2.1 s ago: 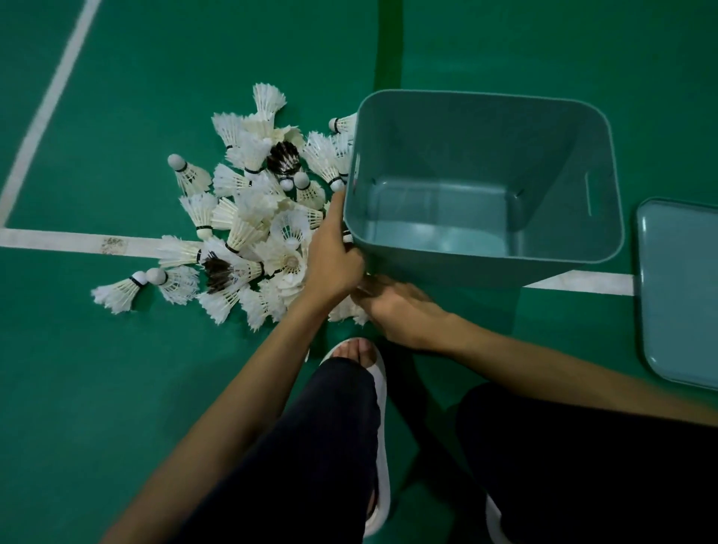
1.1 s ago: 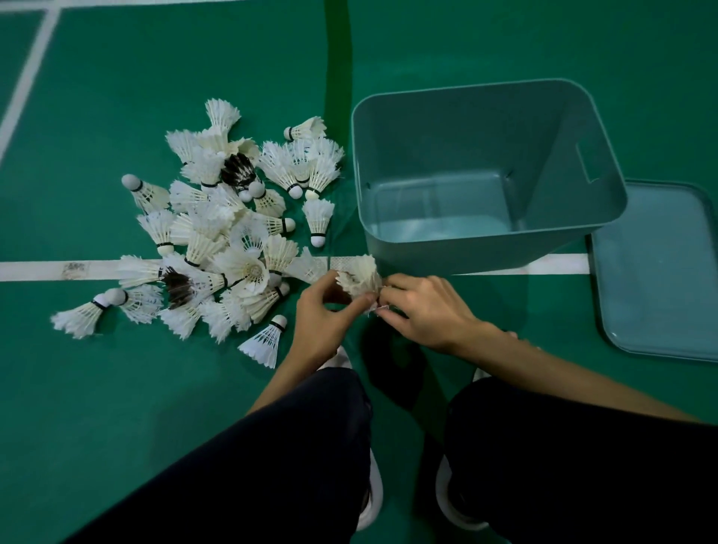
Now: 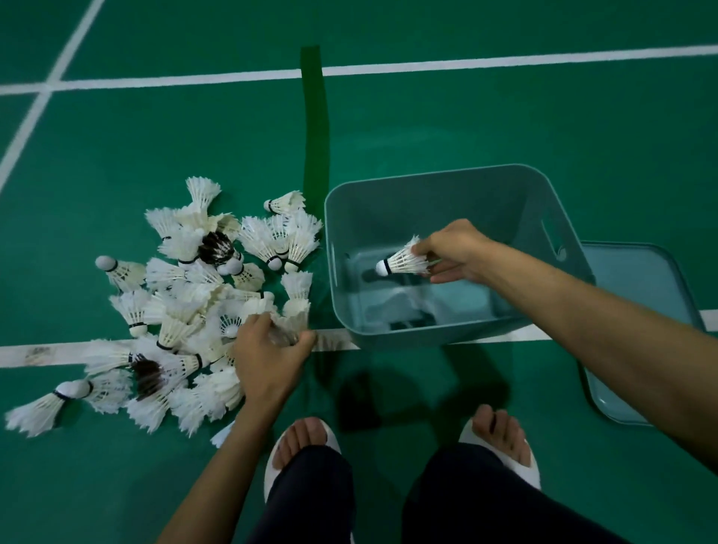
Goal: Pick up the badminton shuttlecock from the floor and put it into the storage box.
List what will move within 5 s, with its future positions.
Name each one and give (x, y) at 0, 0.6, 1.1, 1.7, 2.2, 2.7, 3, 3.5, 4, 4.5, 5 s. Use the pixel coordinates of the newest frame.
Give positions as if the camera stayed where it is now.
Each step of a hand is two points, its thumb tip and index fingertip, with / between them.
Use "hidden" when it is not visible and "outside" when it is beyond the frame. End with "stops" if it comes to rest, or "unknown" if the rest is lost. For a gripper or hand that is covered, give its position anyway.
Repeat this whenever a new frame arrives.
teal plastic storage box: (454, 256) (454, 256) (454, 256) (454, 256) (439, 255) (457, 260) stops
white feather shuttlecock: (404, 260) (372, 259) stops
white feather shuttlecock: (289, 323) (336, 203) (420, 261) (401, 252) (385, 257) hidden hidden hidden hidden (396, 263) (396, 263)
white feather shuttlecock: (260, 312) (308, 172) (418, 212) (419, 298) (393, 291) (407, 262) (410, 265) (407, 249) (410, 261) stops
left hand: (310, 330)/(283, 343) (295, 178)/(293, 192) (414, 210)/(412, 224) (429, 318)/(404, 301) (393, 309)/(380, 303) (394, 284)/(396, 268) (398, 283)/(400, 269) (374, 273)/(371, 270) (367, 248)/(376, 238) (350, 252)/(343, 257) (270, 318)/(263, 316)
right hand: (412, 253)/(419, 255) (404, 231)/(412, 233) (429, 248)/(427, 239) (401, 246)/(410, 245) (390, 250)/(395, 251) (405, 247)/(414, 268) (403, 269)/(412, 273) (414, 254)/(421, 251) (420, 252)/(420, 240) (415, 245)/(412, 241) (299, 331)/(288, 335)

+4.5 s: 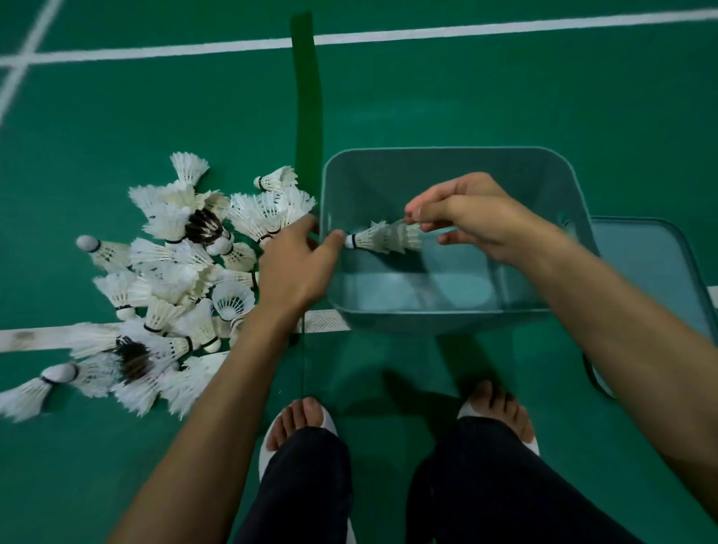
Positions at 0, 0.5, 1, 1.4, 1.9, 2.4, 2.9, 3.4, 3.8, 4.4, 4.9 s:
cream feather shuttlecock: hidden hidden hidden hidden hidden (272, 242) (473, 215) (449, 236) hidden hidden hidden
white nylon shuttlecock: hidden hidden hidden hidden hidden (285, 305) (274, 198) (407, 219) (412, 251) (437, 227) (484, 230)
ragged white shuttlecock: hidden hidden hidden hidden (273, 304) (295, 306) (297, 182) (428, 198) (434, 216) (440, 181) (422, 223)
left hand: (343, 227)/(337, 233) (261, 299)/(254, 297) (268, 332)/(240, 324) (278, 344)/(255, 316) (280, 317)/(258, 325) (296, 312)/(284, 318) (308, 194)/(299, 203) (429, 200)/(412, 222) (436, 222)/(432, 228) (444, 187)/(445, 197) (431, 242)/(410, 244)
right hand: (414, 219)/(410, 214) (288, 309)/(276, 313) (292, 308)/(273, 294) (298, 315)/(301, 315) (289, 337)/(295, 321) (293, 237)/(288, 249) (505, 210)/(497, 212) (457, 224)/(464, 224) (463, 214)/(461, 215) (433, 238)/(441, 214) (490, 227)/(501, 233)

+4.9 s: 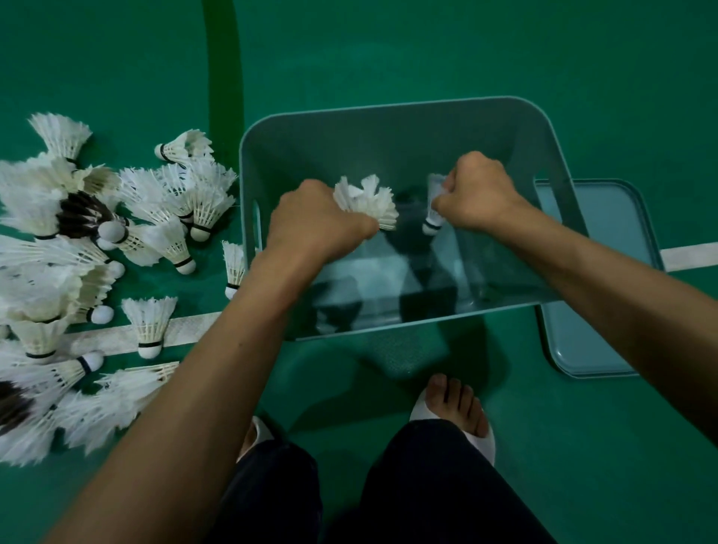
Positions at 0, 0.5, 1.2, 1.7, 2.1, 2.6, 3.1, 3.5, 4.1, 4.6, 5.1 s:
white nylon shuttlecock: (435, 204) (400, 208) stops
ragged white shuttlecock: (361, 200) (366, 226) (378, 255) (421, 201) (415, 205) stops
white feather shuttlecock: (234, 268) (234, 268) (234, 268) (234, 268) (234, 268) (234, 268) (234, 268) (229, 266) (209, 332) (92, 319) (409, 159)
white feather shuttlecock: hidden hidden hidden hidden hidden hidden hidden hidden hidden (14, 312) (106, 229)
left hand: (371, 224)/(347, 228) (354, 257)/(336, 241) (379, 266)/(366, 269) (336, 257)/(334, 214) (338, 253)/(337, 225) (161, 207)/(172, 188) (171, 401)/(144, 366) (110, 359)/(101, 352) (97, 337)/(91, 353) (111, 299)/(87, 297) (284, 197)/(242, 183)
right hand: (442, 199)/(454, 206) (399, 202)/(394, 199) (397, 257)/(397, 254) (435, 187)/(437, 191) (423, 184)/(421, 191) (342, 141)/(360, 174) (159, 375)/(167, 354) (226, 327)/(226, 296) (214, 338)/(207, 333) (96, 324)/(89, 317) (427, 145)/(433, 117)

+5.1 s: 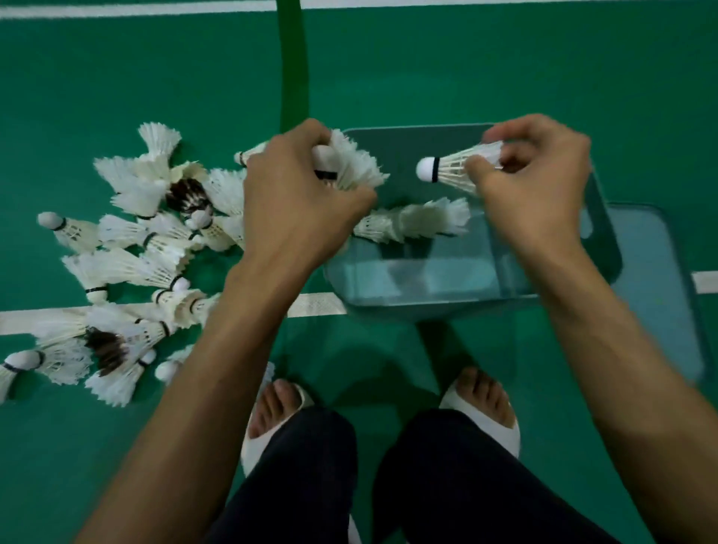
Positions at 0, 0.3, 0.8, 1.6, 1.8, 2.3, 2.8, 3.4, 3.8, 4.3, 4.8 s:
white feather shuttlecock: (460, 168) (509, 210) (471, 217) hidden hidden hidden hidden hidden hidden hidden hidden
white feather shuttlecock: (353, 163) (435, 223) (429, 225) (421, 227) (424, 217) (387, 254) (372, 258) stops
cream feather shuttlecock: (331, 163) (356, 212) (380, 260) (379, 265) (385, 251) (401, 210) (414, 180) (444, 226) (409, 264) (401, 249) (391, 254)
left hand: (368, 186)/(340, 174) (422, 240)/(418, 216) (399, 242)/(398, 227) (421, 253)/(415, 218) (418, 239)/(420, 216) (399, 143)/(398, 167) (404, 161)/(392, 162) (395, 224)/(389, 208) (377, 252)/(381, 258) (370, 259)/(375, 268) (332, 165)/(371, 157)
right hand: (478, 156)/(484, 135) (521, 197)/(524, 178) (480, 206)/(481, 204) (428, 243)/(435, 250) (425, 233)/(432, 238) (402, 253)/(403, 252) (400, 256)/(404, 257) (450, 215)/(455, 214) (413, 252)/(411, 254) (401, 244)/(403, 245) (409, 157)/(405, 180)

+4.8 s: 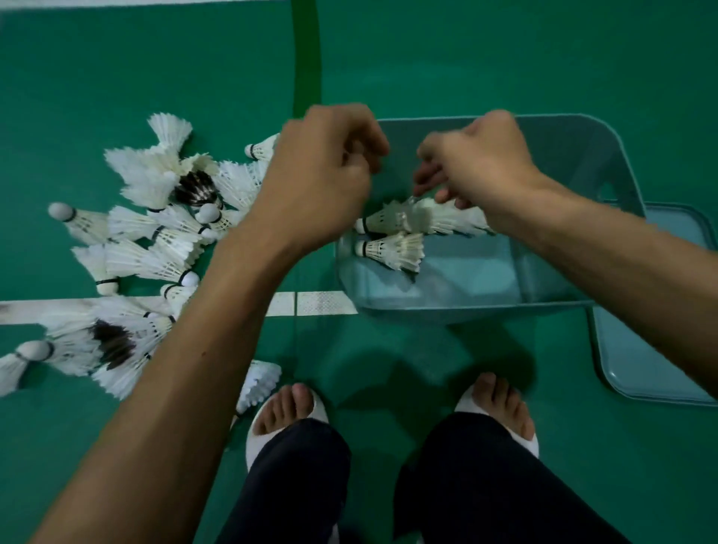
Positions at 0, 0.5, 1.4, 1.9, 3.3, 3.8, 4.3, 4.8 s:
white nylon shuttlecock: (258, 384) (258, 384) (249, 360) (247, 254) (426, 247) stops
white feather shuttlecock: hidden (161, 382) (196, 327) (250, 324) (423, 169) (447, 234) (483, 244) (456, 240)
white feather shuttlecock: hidden hidden hidden hidden (403, 162) (393, 281) (392, 278) (398, 279)
left hand: (343, 159)/(385, 150) (189, 391)/(143, 399) (197, 352)/(187, 338) (224, 343)/(232, 319) (411, 184)/(403, 205) (434, 242)/(429, 231) (393, 250)/(379, 220) (409, 251)/(402, 265)
right hand: (425, 151)/(420, 176) (210, 336)/(248, 331) (244, 327)/(250, 358) (246, 246)/(239, 231) (439, 240)/(437, 232) (440, 196)/(458, 220) (492, 240)/(496, 233) (455, 239)/(454, 235)

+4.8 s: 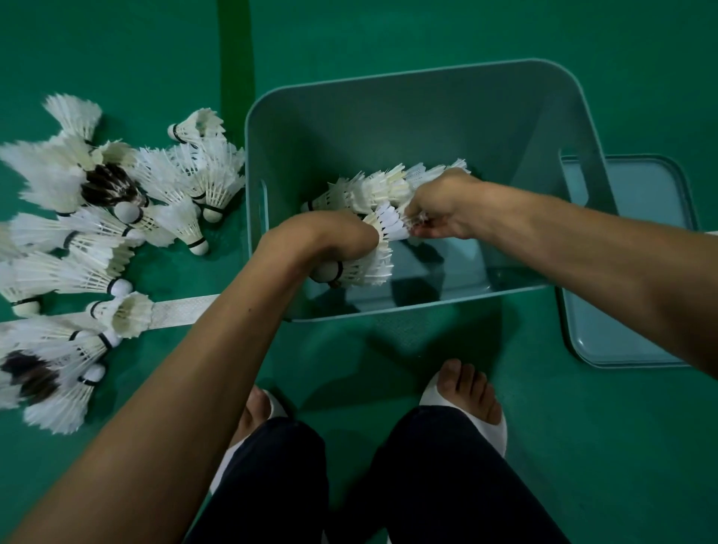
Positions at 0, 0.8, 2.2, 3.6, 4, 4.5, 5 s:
white feather shuttlecock: (413, 219) hidden (400, 230) stops
white feather shuttlecock: (353, 267) (374, 230) (419, 223) stops
white feather shuttlecock: (222, 188) (222, 188) (222, 188) (222, 188) (219, 175) (198, 161) (179, 86)
bunch of white shuttlecocks: hidden hidden hidden (176, 176) (173, 174) (142, 151) (111, 118)
left hand: (359, 237)/(354, 253) (390, 173)/(377, 196) (329, 257)/(348, 252) (199, 210)/(128, 200) (193, 194)/(164, 165) (141, 148)/(111, 156) (126, 138)/(76, 132)
right hand: (413, 217)/(410, 213) (403, 193)/(402, 200) (434, 221)/(430, 220) (153, 109)/(177, 135) (204, 164)/(207, 162) (182, 121)/(167, 125) (198, 66)/(178, 59)

